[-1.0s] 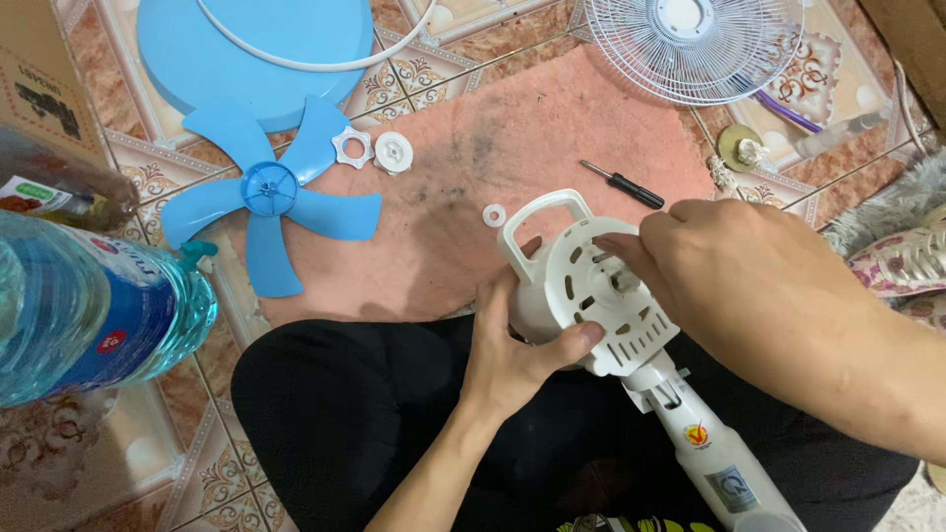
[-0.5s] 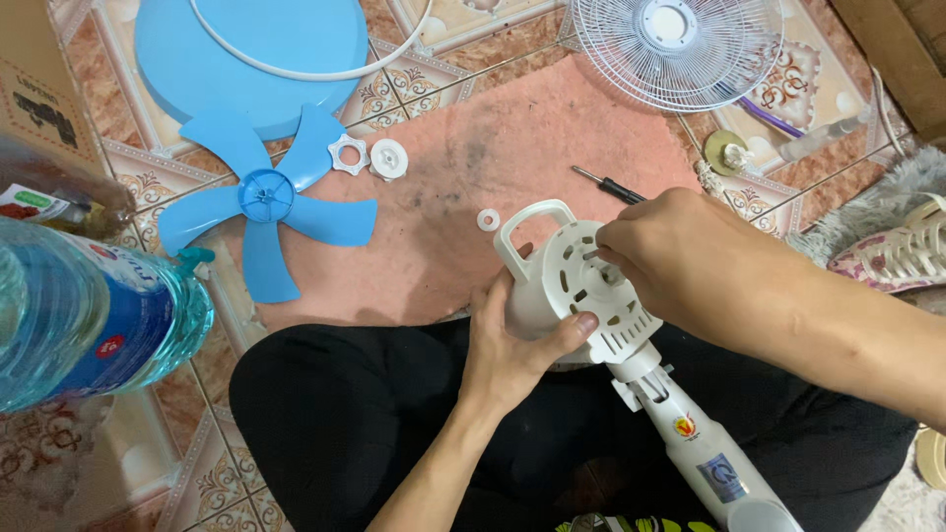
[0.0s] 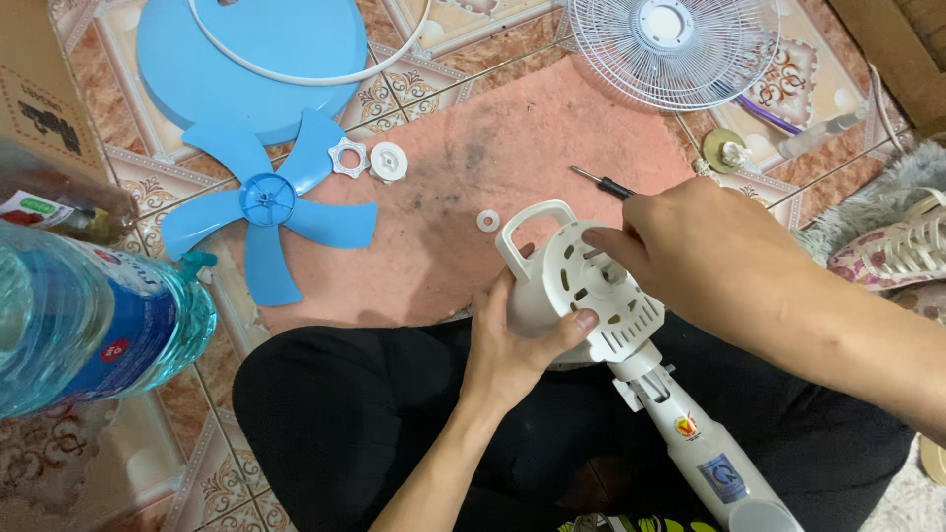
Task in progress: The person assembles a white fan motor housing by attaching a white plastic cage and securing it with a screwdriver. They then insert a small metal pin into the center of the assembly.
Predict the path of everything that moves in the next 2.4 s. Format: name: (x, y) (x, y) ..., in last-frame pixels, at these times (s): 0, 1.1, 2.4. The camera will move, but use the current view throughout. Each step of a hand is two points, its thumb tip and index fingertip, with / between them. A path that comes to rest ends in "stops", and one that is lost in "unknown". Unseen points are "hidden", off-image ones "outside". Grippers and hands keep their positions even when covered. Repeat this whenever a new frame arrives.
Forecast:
white fan motor housing with stand: (594, 303) (593, 303) (612, 323)
left hand: (588, 328)/(544, 260) (587, 325)/(545, 264) (618, 352)/(558, 279)
right hand: (597, 245)/(665, 268) (592, 259)/(616, 237) (619, 267)/(656, 291)

